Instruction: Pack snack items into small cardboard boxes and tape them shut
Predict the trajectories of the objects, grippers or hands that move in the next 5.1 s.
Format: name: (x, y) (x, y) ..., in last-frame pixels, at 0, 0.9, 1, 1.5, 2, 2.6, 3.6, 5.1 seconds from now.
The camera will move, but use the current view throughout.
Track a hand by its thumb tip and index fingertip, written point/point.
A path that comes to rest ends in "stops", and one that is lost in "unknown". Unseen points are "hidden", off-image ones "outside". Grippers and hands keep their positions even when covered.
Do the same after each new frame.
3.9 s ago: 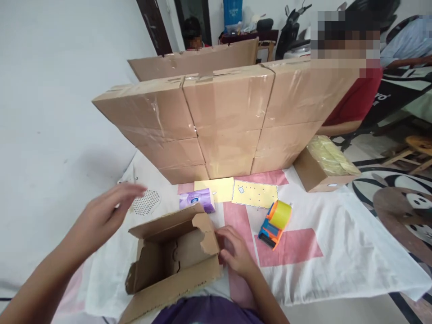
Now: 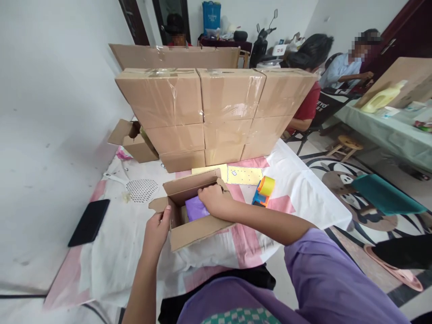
small cardboard box with tape-covered flaps: (196, 212) (199, 206) (199, 204) (200, 196) (202, 196) (201, 196) (199, 200) (199, 200)
purple soft packet: (197, 209) (206, 202) (206, 202) (206, 202) (206, 202) hidden hidden hidden
blue and orange tape dispenser with yellow tape: (263, 192) (263, 192) (263, 192) (263, 192) (263, 192) (263, 192) (258, 209) (270, 207)
left hand: (171, 206)/(172, 220) (165, 262)/(165, 216) (173, 251)/(167, 215) (172, 211)/(164, 200) (198, 215)/(192, 200) (203, 210)/(203, 194) (250, 223)/(247, 218) (258, 249)/(250, 259)
right hand: (208, 197)/(203, 196) (230, 199)/(221, 199) (230, 195)/(222, 193) (225, 180)/(225, 165) (222, 181)/(217, 172) (222, 183)/(221, 180) (260, 200)/(253, 199) (273, 203)/(268, 204)

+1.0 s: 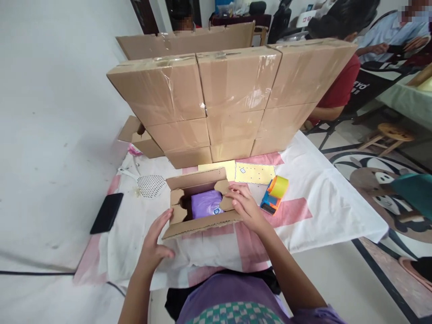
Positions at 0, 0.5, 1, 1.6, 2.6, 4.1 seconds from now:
small cardboard box with tape-covered flaps: (200, 205) (202, 197) (205, 197) (204, 196) (202, 200) (202, 200)
blue and orange tape dispenser with yellow tape: (274, 194) (274, 194) (274, 194) (274, 194) (264, 214) (278, 215)
left hand: (172, 253)/(170, 214) (174, 211)/(167, 200) (200, 217)/(194, 201) (205, 211)/(206, 194) (255, 230)/(253, 223) (262, 260)/(254, 267)
right hand: (234, 199)/(225, 195) (229, 181)/(229, 164) (226, 182)/(222, 171) (226, 184)/(225, 180) (268, 205)/(261, 201) (283, 212)/(277, 211)

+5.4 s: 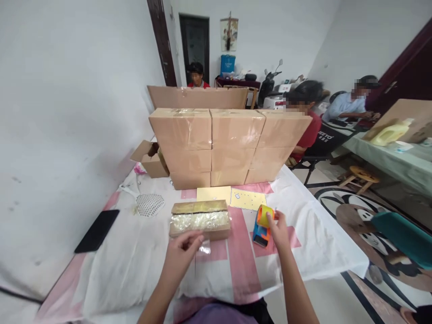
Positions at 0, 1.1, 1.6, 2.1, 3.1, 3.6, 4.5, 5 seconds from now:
small blue and white sticker: (238, 195) (238, 195) (238, 195) (238, 195) (238, 195) (236, 194) (232, 192) (231, 209)
strip of clear tape: (205, 246) (185, 222) (193, 210) (191, 215) (196, 217) hidden hidden hidden
left hand: (204, 236)/(203, 234) (186, 231)/(180, 209) (181, 222)/(178, 210) (184, 225)/(185, 210) (187, 239)/(197, 228) (192, 237)/(199, 224) (192, 238)/(198, 225) (180, 240)/(186, 229)
right hand: (269, 212)/(272, 212) (189, 213)/(189, 208) (199, 204)/(203, 199) (196, 208)/(195, 201) (199, 210)/(204, 204) (239, 192)/(239, 192) (233, 196)/(229, 194) (232, 212)/(228, 212)

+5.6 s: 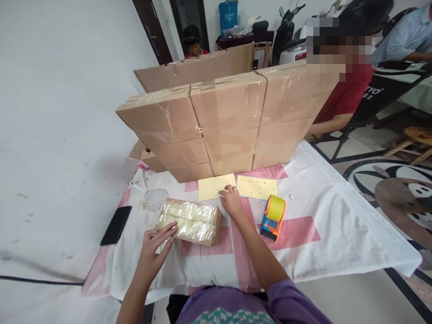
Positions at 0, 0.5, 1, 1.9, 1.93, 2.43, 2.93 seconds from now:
small blue and white sticker: (221, 193) (221, 190) (226, 190) (222, 220) (223, 220) (222, 223) (220, 225)
left hand: (173, 239)/(177, 229) (173, 237)/(178, 227) (174, 236)/(179, 227) (176, 222)/(170, 206) (176, 221)/(171, 205) stops
right hand: (223, 197)/(218, 194) (221, 190)/(219, 193) (226, 187)/(226, 195) (220, 220)/(223, 226) (220, 220)/(223, 226) (223, 220)/(224, 231) (219, 220)/(223, 230)

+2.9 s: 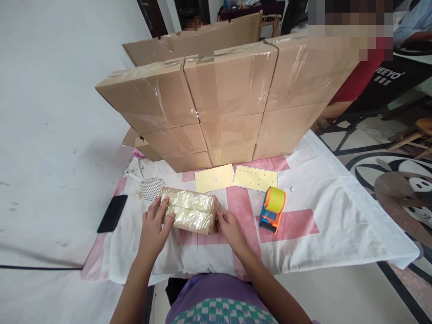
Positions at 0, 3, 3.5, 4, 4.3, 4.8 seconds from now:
small cardboard box with tape-covered flaps: (189, 212) hidden (253, 207) (303, 190) (328, 182) (318, 171)

